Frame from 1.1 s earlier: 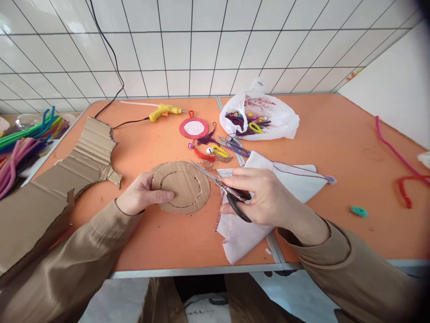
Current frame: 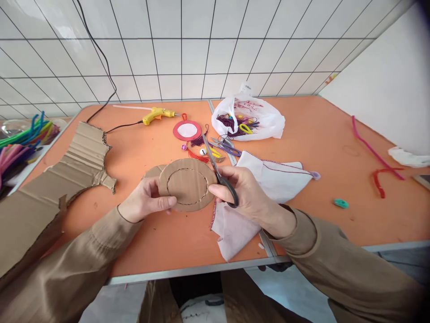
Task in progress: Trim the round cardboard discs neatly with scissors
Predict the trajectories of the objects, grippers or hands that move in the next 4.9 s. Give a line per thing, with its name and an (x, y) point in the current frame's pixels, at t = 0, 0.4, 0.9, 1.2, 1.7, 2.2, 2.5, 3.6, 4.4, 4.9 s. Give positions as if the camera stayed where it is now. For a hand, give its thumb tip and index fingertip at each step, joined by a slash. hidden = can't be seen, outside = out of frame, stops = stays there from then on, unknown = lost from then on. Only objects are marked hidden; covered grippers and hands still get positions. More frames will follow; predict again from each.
round cardboard disc with a cut inner ring: (187, 185) (185, 182) (183, 185) (183, 186) (183, 187) (183, 187) (181, 184) (178, 178) (178, 176) (188, 194)
black-handled scissors: (218, 174) (217, 178) (217, 182) (218, 183) (218, 183) (220, 183) (226, 177) (216, 180) (222, 173) (215, 180)
left hand: (181, 201)/(179, 195) (179, 192)/(170, 194) (176, 194)/(168, 197) (175, 194)/(169, 197) (176, 195)/(171, 201) (175, 195)/(170, 202) (175, 192)/(169, 198) (171, 188)/(168, 192) (170, 186)/(168, 189) (183, 204)/(176, 200)
right hand: (209, 189)/(222, 189) (208, 192)/(220, 192) (214, 194)/(208, 177) (215, 193)/(210, 177) (216, 191)/(213, 180) (218, 190)/(217, 186) (215, 191)/(223, 190) (212, 195)/(219, 193) (213, 190)/(212, 181) (205, 193)/(208, 195)

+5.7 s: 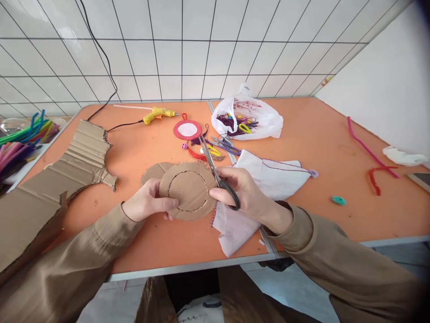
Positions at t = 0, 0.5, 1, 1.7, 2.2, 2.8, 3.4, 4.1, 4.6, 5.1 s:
round cardboard disc with a cut inner ring: (188, 191) (187, 186) (187, 189) (185, 185) (179, 177) (179, 179) (179, 181) stops
black-handled scissors: (216, 176) (217, 174) (217, 174) (218, 174) (217, 176) (217, 176) (218, 180) (221, 183) (224, 185) (225, 184)
left hand: (183, 207)/(179, 202) (180, 192)/(171, 196) (185, 203)/(184, 191) (184, 198)/(183, 186) (180, 190)/(176, 182) (179, 191)/(176, 184) (179, 194)/(175, 189) (180, 194)/(175, 191) stops

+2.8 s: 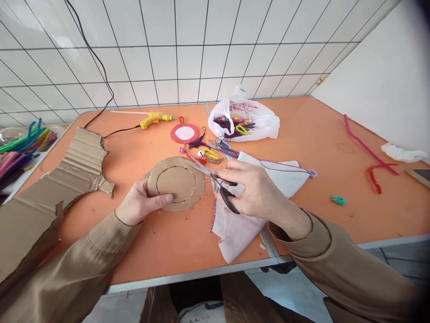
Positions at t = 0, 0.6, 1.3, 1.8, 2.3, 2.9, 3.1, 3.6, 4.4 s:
round cardboard disc with a cut inner ring: (176, 184) (177, 186) (177, 187) (178, 188) (178, 189) (177, 189) (177, 190) (178, 193) (173, 183)
black-handled scissors: (215, 180) (216, 183) (219, 187) (222, 189) (223, 188) (217, 186) (216, 186) (219, 190) (214, 186)
left hand: (176, 197)/(174, 189) (177, 200)/(172, 194) (177, 200)/(172, 197) (177, 201)/(174, 197) (176, 202)/(175, 198) (176, 201)/(172, 197) (177, 203)/(174, 198) (175, 206)/(175, 195) (172, 195)/(169, 193)
right hand: (219, 187)/(207, 178) (220, 189)/(210, 188) (218, 196)/(223, 202) (220, 198)/(226, 203) (217, 201)/(226, 203) (218, 198)/(218, 198) (219, 194)/(210, 189) (218, 197)/(224, 202) (212, 200)/(219, 197)

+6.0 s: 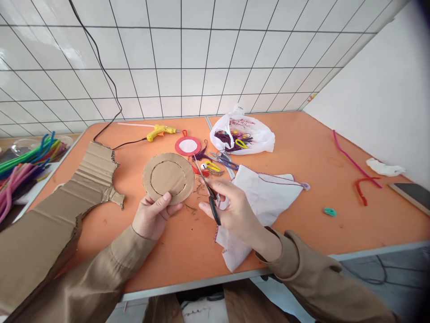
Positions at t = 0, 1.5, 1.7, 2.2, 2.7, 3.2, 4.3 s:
round cardboard disc with a cut inner ring: (169, 179) (174, 182) (174, 183) (174, 183) (174, 183) (173, 181) (185, 204)
left hand: (173, 194)/(170, 187) (176, 197)/(176, 192) (176, 198)/(176, 193) (176, 199)/(176, 194) (175, 197)/(176, 193) (175, 197)/(177, 193) (185, 203)/(186, 195)
right hand: (200, 201)/(198, 183) (202, 200)/(202, 188) (203, 200)/(203, 193) (200, 201)/(204, 197) (199, 205)/(213, 207) (198, 207)/(209, 210) (206, 207)/(217, 208)

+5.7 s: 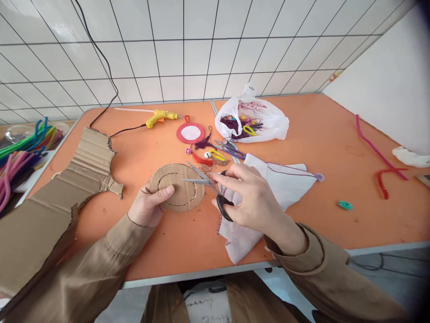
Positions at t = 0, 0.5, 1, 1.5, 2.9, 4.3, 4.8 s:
black-handled scissors: (216, 187) (215, 189) (214, 190) (214, 190) (215, 195) (219, 195) (214, 192)
left hand: (176, 185)/(176, 176) (176, 185)/(176, 176) (176, 186)/(177, 178) (179, 187)/(179, 179) (179, 190)/(179, 180) stops
right hand: (218, 193)/(207, 177) (213, 197)/(206, 185) (215, 197)/(209, 194) (216, 197)/(207, 185) (219, 202)/(227, 208) (213, 208)/(212, 202) (216, 202)/(203, 181)

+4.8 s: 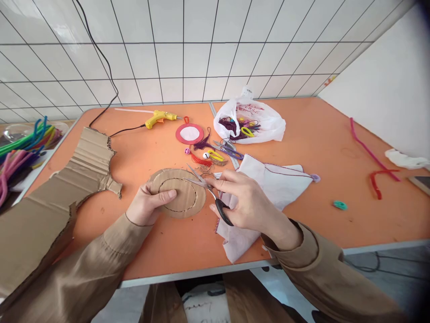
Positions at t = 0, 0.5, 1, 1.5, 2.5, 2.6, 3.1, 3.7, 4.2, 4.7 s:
round cardboard disc with a cut inner ring: (177, 193) (178, 193) (179, 194) (178, 195) (178, 186) (181, 187) (183, 200) (182, 193) (183, 186) (183, 207)
black-handled scissors: (212, 191) (212, 193) (212, 193) (212, 193) (209, 183) (209, 182) (216, 180) (217, 177) (212, 183) (217, 177)
left hand: (179, 190)/(180, 181) (180, 191)/(180, 181) (179, 191)/(180, 181) (179, 191)/(178, 182) (171, 178)/(176, 175) (172, 178)/(178, 174) (178, 187)/(183, 187) (175, 182)/(181, 181) (176, 182)/(180, 176) (177, 186)/(180, 189)
right hand: (214, 201)/(202, 181) (215, 202)/(207, 195) (215, 202)/(207, 192) (216, 202)/(214, 200) (205, 201)/(213, 201) (206, 200)/(212, 199) (209, 194)/(209, 192) (207, 186)/(206, 184) (203, 195)/(209, 197) (206, 190)/(205, 182)

